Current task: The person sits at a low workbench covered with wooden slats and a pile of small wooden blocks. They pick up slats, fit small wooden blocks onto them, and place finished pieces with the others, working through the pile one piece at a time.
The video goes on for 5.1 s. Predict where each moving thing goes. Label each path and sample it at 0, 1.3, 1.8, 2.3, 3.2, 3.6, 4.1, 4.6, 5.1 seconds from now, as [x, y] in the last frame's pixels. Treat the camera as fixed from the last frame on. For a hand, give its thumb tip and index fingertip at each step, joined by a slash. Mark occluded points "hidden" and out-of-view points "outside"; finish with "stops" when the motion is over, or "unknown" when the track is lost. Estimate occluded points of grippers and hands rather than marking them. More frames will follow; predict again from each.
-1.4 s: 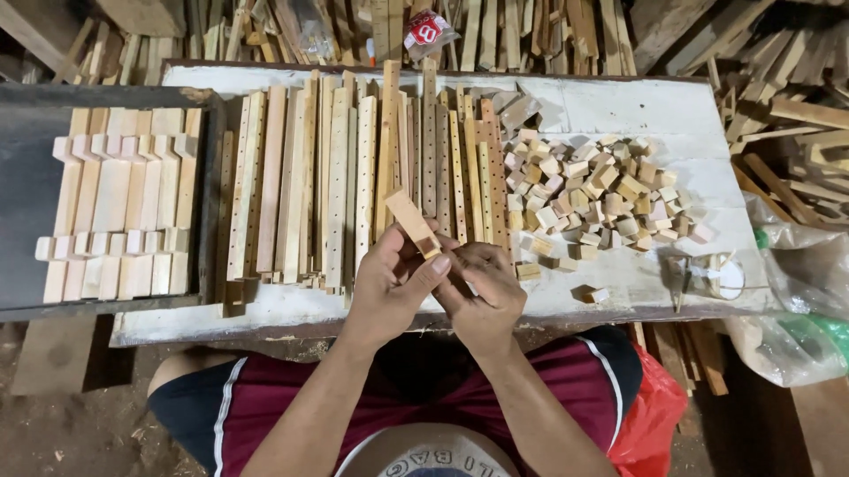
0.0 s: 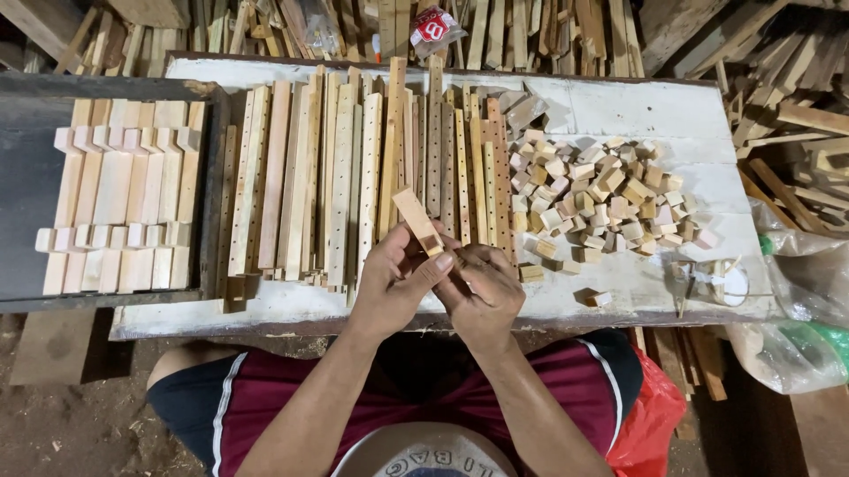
pale wooden slat with attached block: [439, 257] hidden [484, 273] [546, 302] [524, 294] [515, 293] stops
small wooden block with glued face: [602, 299] [602, 299] [602, 299] [606, 296] [558, 280] [523, 274] [507, 275] stops
left hand: [452, 257]/[446, 227] [423, 351]/[435, 350] [478, 260]/[477, 242] [547, 277]/[541, 255] [519, 285]/[514, 248] [511, 287]/[513, 239] [520, 282]/[510, 246] [524, 292]/[516, 256] [517, 296]/[510, 265]
right hand: [434, 260]/[442, 271] [448, 340]/[448, 343] [604, 320]/[630, 297] [595, 305]/[616, 292] [562, 279]/[565, 258] [519, 290]/[546, 273] [514, 288]/[529, 271] [517, 288]/[518, 283] [513, 288]/[512, 282]

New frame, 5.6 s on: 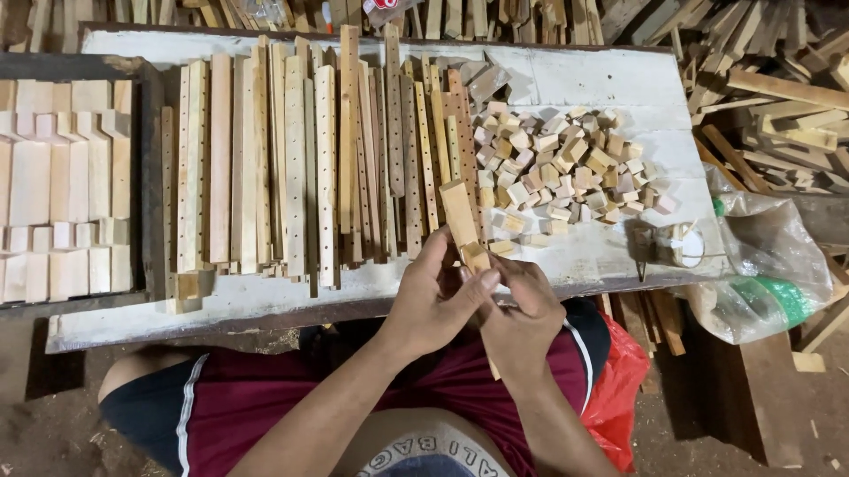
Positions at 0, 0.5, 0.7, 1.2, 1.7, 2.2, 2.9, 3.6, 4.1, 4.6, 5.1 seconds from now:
pale wooden slat with attached block: [476, 272] [475, 266] [474, 266] [475, 270] [472, 264] [479, 297] [460, 272] [465, 299] [469, 310] [465, 303] [454, 299]
small wooden block with glued face: [475, 257] [470, 255] [469, 253] [469, 248] [466, 247] [469, 252] [453, 257] [450, 242] [455, 250] [448, 242] [441, 246]
left hand: [485, 272]/[468, 220] [485, 266]/[486, 227] [484, 267]/[485, 228] [484, 260]/[479, 226] [476, 263]/[473, 236] [407, 244]/[439, 233] [471, 276]/[470, 245] [459, 251]/[457, 240] [443, 250]/[464, 229] [462, 248]/[461, 242] [458, 249]/[456, 239]
right hand: [474, 268]/[476, 267] [475, 260]/[476, 260] [479, 261]/[478, 265] [475, 256]/[475, 268] [470, 257]/[472, 261] [452, 272]/[474, 257] [468, 262]/[461, 268] [464, 277]/[467, 264] [472, 261]/[470, 267] [458, 279]/[464, 275] [448, 271]/[450, 270]

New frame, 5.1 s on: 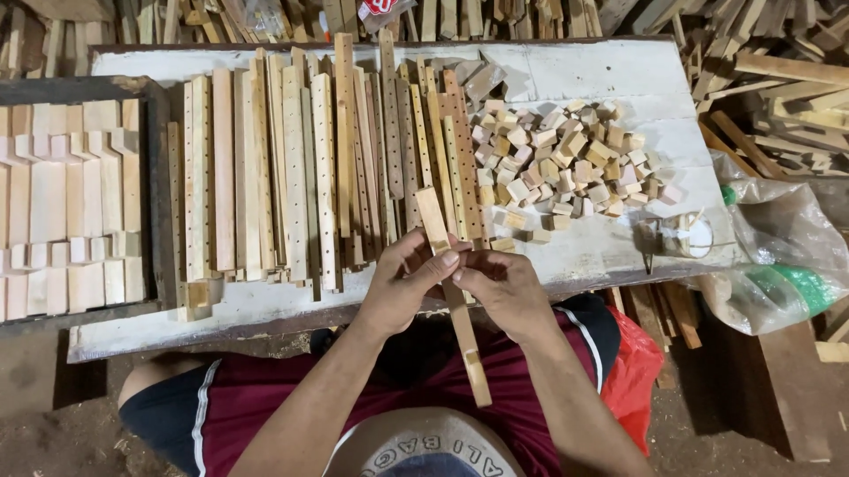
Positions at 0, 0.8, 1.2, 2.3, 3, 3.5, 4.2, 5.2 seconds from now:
pale wooden slat with attached block: [454, 297] [424, 265] [379, 223] [381, 196] [368, 222] [112, 235] outside outside
small wooden block with glued face: [439, 245] [402, 190] [340, 156] [342, 133] [358, 148] [64, 147] outside outside
left hand: [455, 247]/[454, 237] [418, 228]/[422, 216] [369, 189]/[375, 170] [432, 262]/[412, 218] [402, 308]/[397, 235] [181, 251]/[168, 246] outside outside
right hand: [446, 269]/[449, 268] [424, 257]/[429, 268] [435, 314]/[415, 309] [431, 272]/[431, 276] [399, 229]/[405, 231] [140, 244]/[139, 243] [31, 208]/[27, 210] [70, 211]/[84, 226]

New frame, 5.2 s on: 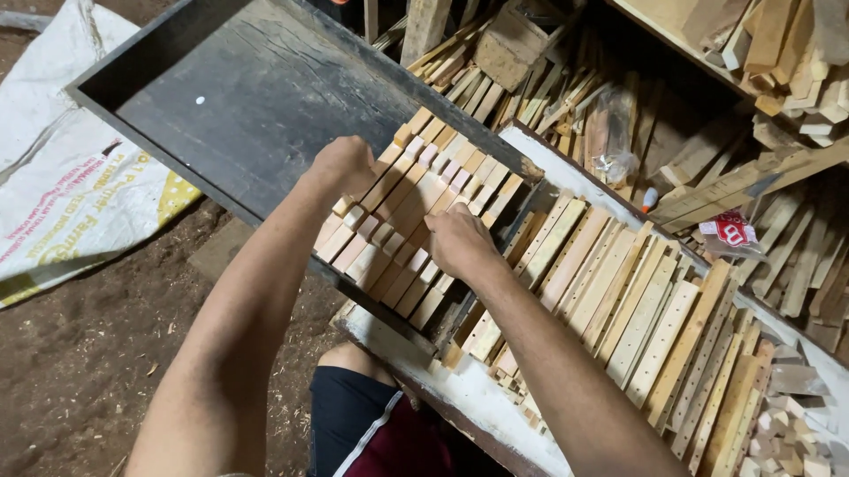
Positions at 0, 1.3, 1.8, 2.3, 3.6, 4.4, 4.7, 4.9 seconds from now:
pale wooden slat with attached block: [369, 183] [441, 237] [441, 237] [441, 237] hidden hidden hidden hidden
small wooden block with glued face: [403, 136] [484, 195] [484, 195] [484, 195] hidden hidden hidden hidden
long golden drilled slat: [687, 342] [687, 342] [687, 342] [683, 357] [719, 454] outside stops
left hand: [368, 177]/[369, 174] outside/[609, 443] [614, 471]/[599, 459] [608, 472]/[589, 449] outside outside outside outside
right hand: [441, 240]/[431, 250] [673, 441]/[665, 433] [686, 452]/[679, 443] [666, 445]/[668, 432] outside outside outside outside

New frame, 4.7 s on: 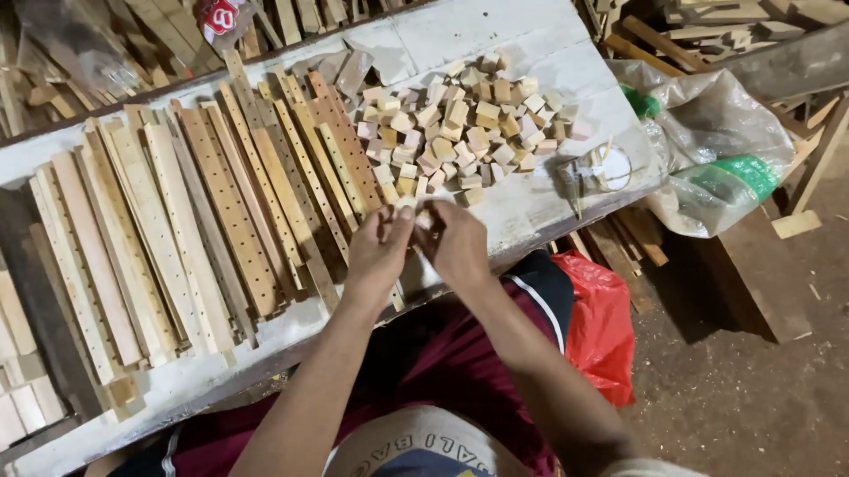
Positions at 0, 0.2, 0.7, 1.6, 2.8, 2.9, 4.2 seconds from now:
small pale wooden block: [424, 219] [426, 234] [440, 241] [447, 227] [468, 236] [474, 237] [491, 233]
small tan wooden block: [472, 196] [472, 196] [474, 177] [472, 233] hidden hidden hidden
thin glue applicator stick: [577, 195] [577, 195] [577, 195] [577, 195] [616, 186] [625, 187] [628, 182]
left hand: [413, 209]/[397, 213] [437, 231]/[423, 227] [444, 245]/[431, 230] [447, 232]/[442, 216] [476, 240]/[467, 226] [482, 241]/[473, 226] [493, 240]/[487, 224]
right hand: [416, 226]/[420, 213] [460, 243]/[454, 222] [467, 179]/[479, 165] [474, 248]/[489, 234] [623, 207]/[623, 204] [630, 200]/[629, 193] [632, 192]/[629, 193]

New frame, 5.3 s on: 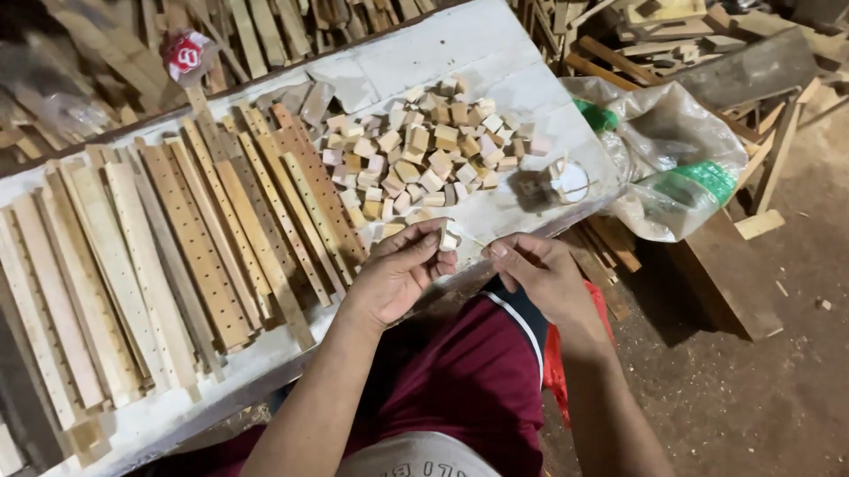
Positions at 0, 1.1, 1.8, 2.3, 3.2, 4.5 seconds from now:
small pale wooden block: [448, 237] [436, 244] [414, 279] hidden hidden [433, 251]
small tan wooden block: hidden hidden [428, 249] [425, 217] [468, 221] [470, 227]
thin glue applicator stick: [474, 240] [475, 260] [466, 251] [579, 199] [587, 183] [507, 242]
left hand: [434, 238]/[445, 224] [428, 247]/[438, 225] [413, 290]/[407, 279] [424, 258]/[426, 243] [475, 242]/[465, 214] [471, 247]/[467, 211]
right hand: [495, 246]/[491, 265] [489, 261]/[486, 257] [481, 258]/[476, 269] [580, 210]/[588, 207] [593, 194]/[575, 201] [514, 249]/[513, 240]

